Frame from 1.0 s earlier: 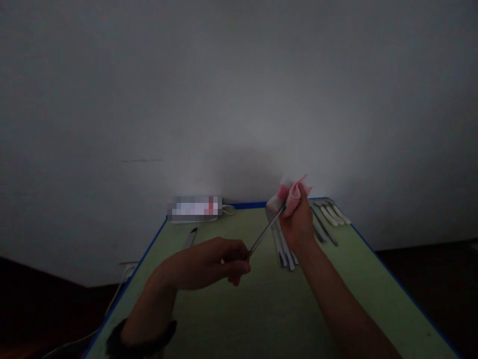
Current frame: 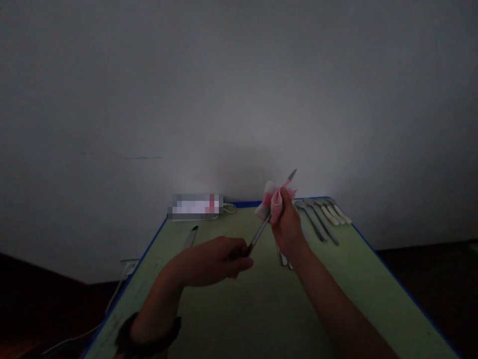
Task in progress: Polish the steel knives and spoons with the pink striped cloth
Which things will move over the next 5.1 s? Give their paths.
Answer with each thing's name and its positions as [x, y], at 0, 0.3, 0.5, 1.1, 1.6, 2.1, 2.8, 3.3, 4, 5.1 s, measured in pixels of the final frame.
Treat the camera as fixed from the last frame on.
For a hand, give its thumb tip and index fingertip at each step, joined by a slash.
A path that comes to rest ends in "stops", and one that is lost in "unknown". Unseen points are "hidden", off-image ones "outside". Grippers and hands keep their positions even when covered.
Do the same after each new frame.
pink striped cloth: [274, 200] [267, 203] [264, 205] [269, 202] [306, 198] [276, 207] [264, 215] [286, 200] [255, 201] [283, 199]
steel table knife: [267, 218] [267, 211] [265, 209] [268, 209] [282, 218] [270, 219] [274, 209] [276, 209] [267, 196] [281, 206]
left hand: [254, 261]/[242, 269] [255, 246]/[246, 254] [256, 238]/[248, 247] [258, 240]/[243, 256] [241, 253]/[235, 265] [244, 249]/[237, 262] [254, 235]/[249, 253] [241, 235]/[236, 244] [244, 230]/[243, 234] [253, 234]/[247, 249]
right hand: [283, 189]/[274, 195] [275, 194]/[266, 201] [269, 198]/[259, 206] [273, 195]/[265, 201] [314, 186]/[309, 190] [289, 198]/[279, 202] [271, 212]/[256, 220] [284, 195]/[282, 197] [258, 199]/[252, 201] [288, 193]/[282, 199]

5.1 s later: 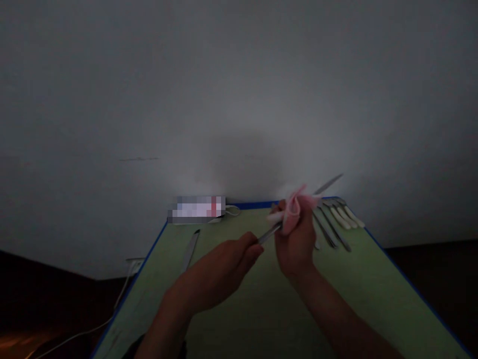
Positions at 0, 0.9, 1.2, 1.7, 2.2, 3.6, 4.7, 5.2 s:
pink striped cloth: [295, 207] [322, 193] [318, 197] [261, 216] [315, 195] [320, 201] [272, 216] [303, 210]
steel table knife: [291, 214] [289, 231] [286, 231] [273, 212] [280, 225] [282, 227] [275, 219] [278, 228]
left hand: [260, 248]/[253, 264] [254, 284]/[236, 298] [250, 275]/[241, 304] [259, 252]/[255, 267] [244, 260]/[234, 283] [257, 256]/[237, 267] [266, 243]/[263, 256] [264, 249]/[256, 263]
right hand: [300, 200]/[293, 208] [326, 180]/[321, 186] [322, 184]/[315, 191] [267, 211]/[254, 220] [325, 180]/[320, 185] [325, 188]/[318, 192] [282, 206]/[267, 215] unknown

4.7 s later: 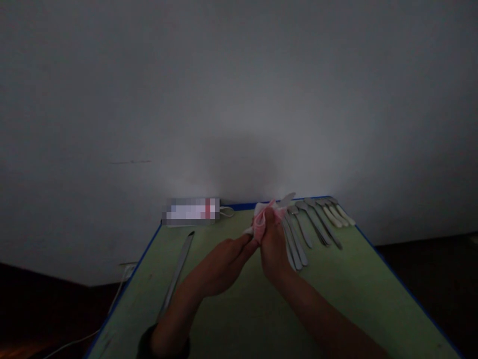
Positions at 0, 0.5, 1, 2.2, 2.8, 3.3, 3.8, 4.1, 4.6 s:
pink striped cloth: [264, 216] [294, 210] [320, 205] [323, 227] [301, 222] [283, 203] [301, 201] [285, 205] [277, 203]
steel table knife: [265, 219] [273, 237] hidden [288, 245] [271, 251] stops
steel table knife: [178, 271] [178, 271] [178, 271] [178, 271] [173, 290] [193, 283] [221, 270] [240, 242] [236, 238]
left hand: [258, 243]/[256, 256] [256, 249]/[248, 262] unknown

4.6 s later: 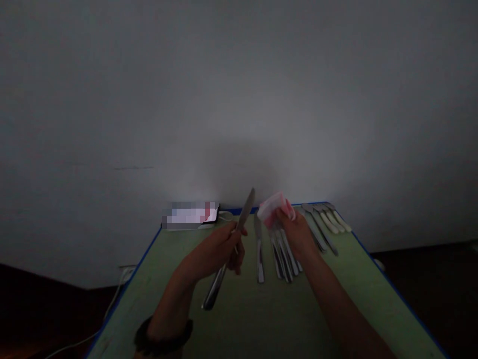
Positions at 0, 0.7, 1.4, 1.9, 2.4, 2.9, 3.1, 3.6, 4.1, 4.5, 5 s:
pink striped cloth: [274, 209] [269, 213] [284, 205] [269, 210] [261, 216] [295, 205] [277, 207] [292, 207] [292, 206] [275, 205] [295, 203]
steel table knife: [232, 244] [262, 231] [287, 213] [273, 212] [272, 205] [287, 226] [279, 220] [287, 225] [277, 222] [256, 224] [267, 231]
left hand: [243, 232]/[246, 237] [266, 241]/[256, 236] [273, 241]/[270, 256] [266, 232]/[261, 250] [262, 241]/[257, 261] [264, 256]/[262, 271] [267, 238]/[264, 256] [270, 241]/[263, 259] [255, 244]/[247, 261] [246, 238]/[243, 259] [252, 253]/[250, 275]
right hand: [278, 212]/[274, 207] [269, 214]/[269, 211] [289, 205]/[282, 206] [289, 204]/[269, 204] [263, 216]/[259, 215] [301, 200]/[296, 194] [284, 207]/[279, 202] [305, 202]/[289, 198] [299, 201]/[289, 199] [290, 197]/[281, 195] [306, 194]/[296, 188]

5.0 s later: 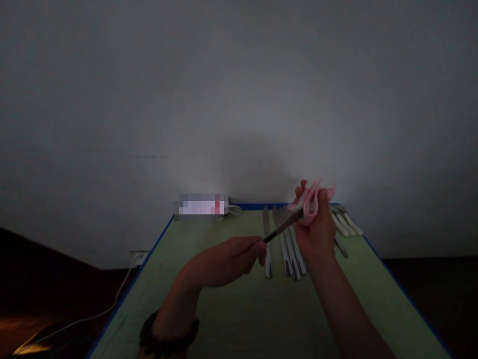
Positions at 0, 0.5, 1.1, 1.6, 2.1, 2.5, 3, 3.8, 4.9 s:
pink striped cloth: [311, 199] [281, 210] [281, 209] [311, 201] [289, 204] [275, 209] [286, 205] [277, 210] [317, 208]
steel table knife: [288, 223] [280, 217] [286, 214] [284, 216] [281, 213] [280, 209] [285, 209] [278, 214] [289, 229]
left hand: [268, 245]/[263, 267] [259, 238]/[258, 258] [265, 238]/[263, 258] [253, 233]/[258, 244] [257, 228]/[256, 238] [263, 232]/[257, 240] [269, 228]/[265, 234] [266, 230]/[263, 227] [267, 254]/[277, 244]
right hand: [324, 191]/[312, 184] [292, 201]/[277, 199] [294, 205]/[274, 202] [327, 192]/[309, 187] [305, 198]/[284, 196] [289, 205]/[274, 203] [295, 202]/[277, 200] [288, 206]/[274, 203] [325, 198]/[326, 202]

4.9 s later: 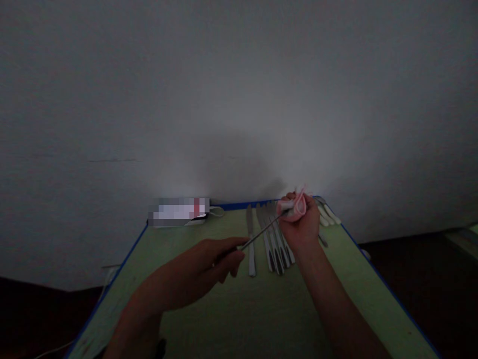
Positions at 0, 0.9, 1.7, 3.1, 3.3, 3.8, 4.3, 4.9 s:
pink striped cloth: [294, 204] [281, 202] [256, 214] [260, 211] [286, 201] [252, 214] [271, 203] [291, 199]
steel table knife: [265, 228] [288, 201] [264, 210] [263, 208] [262, 230] [260, 210] [268, 213] [260, 223]
left hand: [242, 257]/[254, 245] [246, 240]/[244, 249] [248, 239]/[249, 248] [251, 243]/[245, 257] [246, 254]/[231, 274] [250, 229]/[251, 244] [246, 243]/[245, 252] [234, 252]/[228, 272]
right hand: [302, 193]/[301, 198] [290, 193]/[281, 192] [264, 209]/[243, 215] [265, 205]/[251, 202] [291, 191]/[285, 189] [256, 210]/[244, 205] [279, 197]/[262, 193] [303, 188]/[286, 186]

